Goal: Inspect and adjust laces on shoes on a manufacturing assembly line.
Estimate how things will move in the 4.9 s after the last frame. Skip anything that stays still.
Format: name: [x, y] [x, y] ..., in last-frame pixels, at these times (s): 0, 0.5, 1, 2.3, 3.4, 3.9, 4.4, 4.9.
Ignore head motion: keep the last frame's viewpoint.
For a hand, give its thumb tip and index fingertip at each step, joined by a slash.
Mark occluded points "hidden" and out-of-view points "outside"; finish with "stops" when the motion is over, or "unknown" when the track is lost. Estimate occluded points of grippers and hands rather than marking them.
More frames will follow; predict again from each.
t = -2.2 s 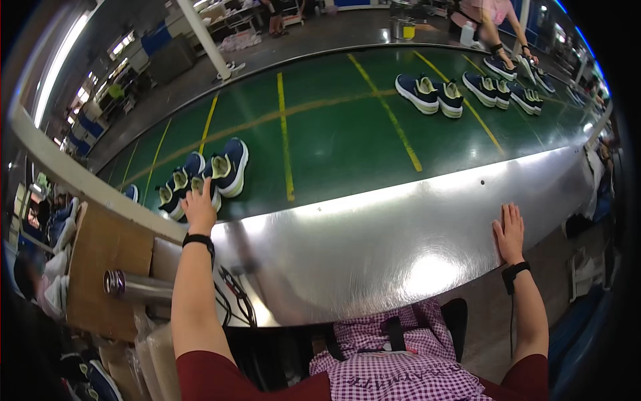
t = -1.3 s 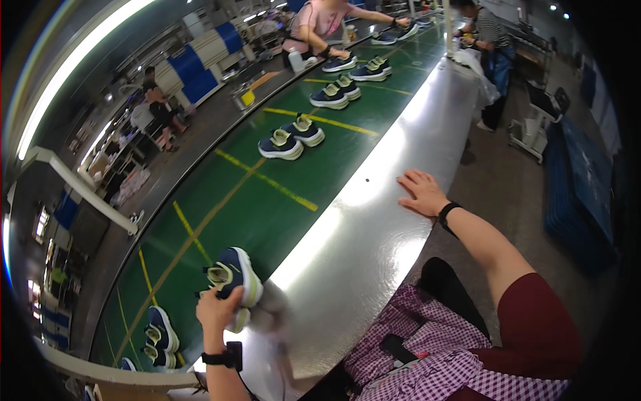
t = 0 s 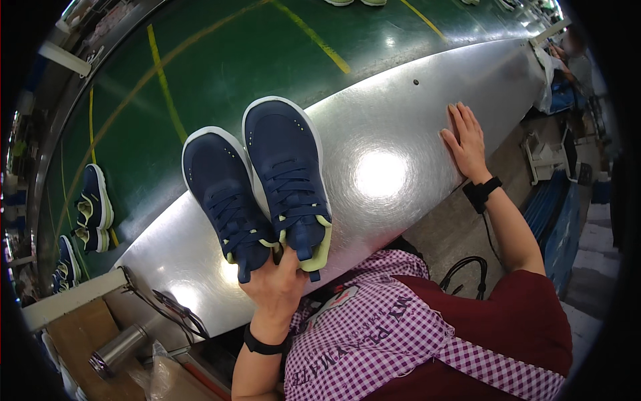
navy sneaker with lime lining: [224, 200] [227, 240] stops
navy sneaker with lime lining: [288, 182] [279, 214] [289, 213] [295, 217] stops
left hand: [298, 248]/[293, 221] [301, 285]/[270, 260] [334, 271]/[319, 260] [333, 275]/[328, 264] [336, 281]/[326, 264] [336, 276]/[326, 263] stops
right hand: [444, 132]/[453, 107] [441, 133]/[446, 111] [327, 219]/[321, 209] [290, 207]/[284, 198] [320, 211]/[319, 204] [316, 216]/[315, 210] [320, 206]/[317, 198] [313, 212]/[313, 206]

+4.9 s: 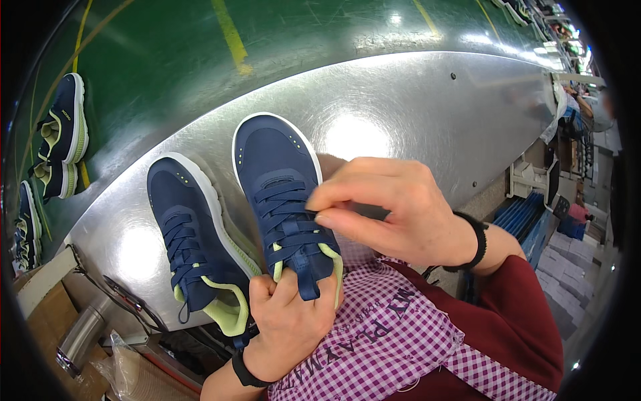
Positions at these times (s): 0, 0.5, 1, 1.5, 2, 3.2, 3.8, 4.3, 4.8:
navy sneaker with lime lining: [283, 200] [299, 261] [283, 197] [277, 200] [269, 208] [264, 216] [255, 214] [256, 212] [254, 207]
left hand: [326, 277]/[324, 267] [327, 277]/[323, 267] [320, 274]/[321, 266] [316, 278]/[313, 265] [317, 282]/[310, 274] [312, 283]/[303, 275] [306, 282]/[297, 275] [304, 281]/[295, 274] [303, 274]/[292, 263]
right hand: [324, 216]/[325, 206] [279, 231]/[286, 207] [286, 220]/[284, 204] [334, 223]/[329, 212] [304, 202]/[299, 193] [269, 167]/[271, 152] [280, 202]/[291, 194] [295, 188]/[277, 169] [302, 227]/[282, 192]

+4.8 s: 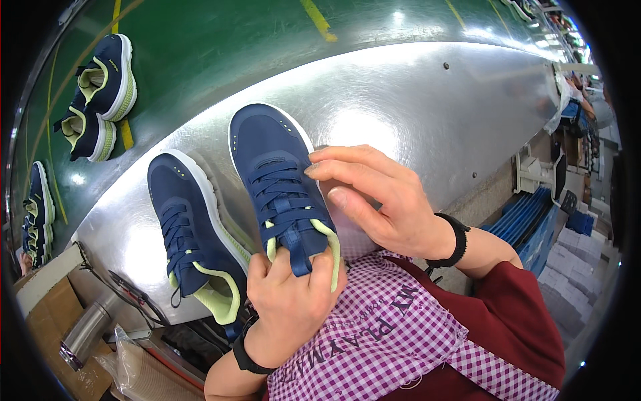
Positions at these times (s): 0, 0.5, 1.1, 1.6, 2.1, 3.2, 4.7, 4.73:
navy sneaker with lime lining: [195, 236] [195, 236] [195, 236] [187, 232] [196, 229] outside outside outside
navy sneaker with lime lining: [280, 190] [273, 207] [267, 212] [292, 193] [272, 183] outside outside outside
navy sneaker with lime lining: [88, 130] [88, 130] [88, 130] [88, 130] [88, 130] [88, 130] [90, 169] [100, 172]
navy sneaker with lime lining: [109, 77] [109, 77] [109, 77] [109, 77] [109, 77] [109, 77] [165, 122] [177, 129]
left hand: [330, 260]/[320, 247] [301, 269]/[240, 248] [290, 261]/[242, 224] [251, 285]/[215, 267] [268, 283]/[277, 259] [206, 12]/outside [225, 201]/[191, 187] [234, 209]/[199, 193]
right hand: [334, 204]/[316, 166] [316, 258]/[300, 191] [317, 240]/[297, 201] [332, 227]/[308, 189] [307, 218]/[277, 176] [283, 63]/[266, 61] [286, 70]/[272, 53] [284, 70]/[270, 50]

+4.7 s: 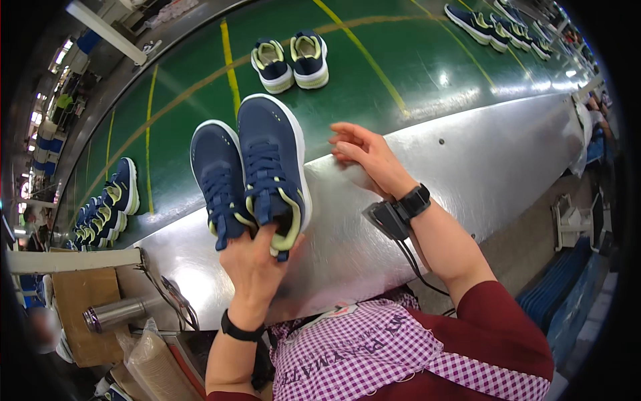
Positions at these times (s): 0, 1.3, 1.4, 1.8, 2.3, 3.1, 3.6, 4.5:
navy sneaker with lime lining: [221, 182] [274, 225] [273, 225] [265, 228] [261, 232] [250, 219] [242, 212] [231, 230]
navy sneaker with lime lining: [274, 172] [321, 244] [321, 249] [312, 250] [308, 250] [299, 247] [292, 240] [280, 249]
left hand: [296, 237]/[274, 220] [299, 263]/[295, 248] [300, 268]/[297, 252] [288, 274]/[287, 255] [267, 287]/[278, 259] [287, 272]/[299, 255] [279, 272]/[295, 259] [274, 288]/[282, 276]
right hand: [339, 145]/[330, 130] [300, 195]/[284, 174] [295, 202]/[279, 180] [287, 207]/[275, 179] [283, 202]/[272, 177] [274, 196]/[274, 175] [267, 198]/[273, 169] [255, 206]/[264, 176]

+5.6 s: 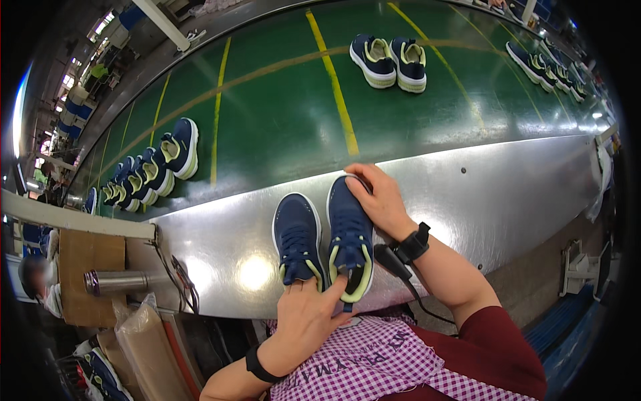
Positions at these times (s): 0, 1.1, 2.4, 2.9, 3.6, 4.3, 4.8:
navy sneaker with lime lining: [299, 241] [270, 78] stops
navy sneaker with lime lining: [351, 239] [296, 64] [296, 64] [296, 64] [296, 64] hidden hidden
navy sneaker with lime lining: [156, 172] [164, 153] [280, 223] [274, 239] [265, 247] stops
navy sneaker with lime lining: [180, 148] [186, 148] [324, 227] [324, 253] [342, 322] [328, 317] [325, 309]
left hand: [352, 313]/[343, 281] [190, 168]/[168, 157] [306, 298]/[294, 261] [259, 289]/[254, 268] [351, 271]/[359, 243] [334, 269]/[331, 247] [332, 264]/[328, 242]
right hand: [350, 180]/[350, 171] [359, 180]/[356, 174] [330, 165]/[320, 152] [312, 194]/[294, 175] [359, 271]/[367, 240] [347, 330]/[349, 326] [353, 319]/[355, 318]

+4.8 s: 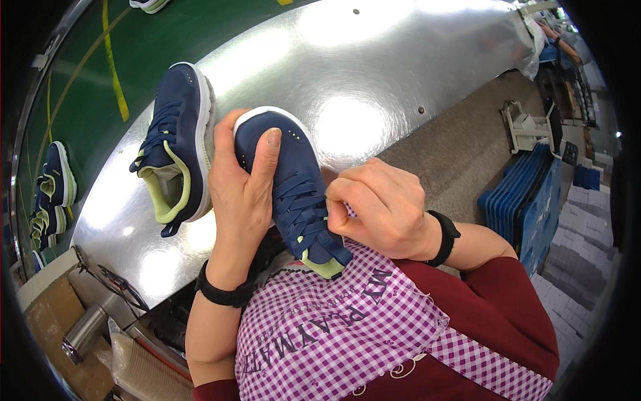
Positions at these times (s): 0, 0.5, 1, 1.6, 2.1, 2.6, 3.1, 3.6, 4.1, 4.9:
navy sneaker with lime lining: [292, 190] [288, 190] [285, 189] [293, 186] [291, 188] [275, 196] stops
left hand: [273, 129]/[256, 115] [267, 128]/[251, 114] [257, 128]/[247, 116] [243, 176]/[220, 139] [262, 215]/[257, 187] [240, 229]/[241, 203] [230, 226]/[224, 200] [251, 237]/[264, 206] [230, 229]/[224, 199] [244, 248]/[266, 222]
right hand: [334, 197]/[337, 191] [328, 202]/[326, 193] [327, 201]/[335, 192] [305, 248]/[314, 142] [301, 239]/[312, 143] [292, 239]/[295, 152] [288, 240]/[298, 147] [295, 235]/[294, 147] [286, 241]/[296, 151] [285, 243]/[301, 147]

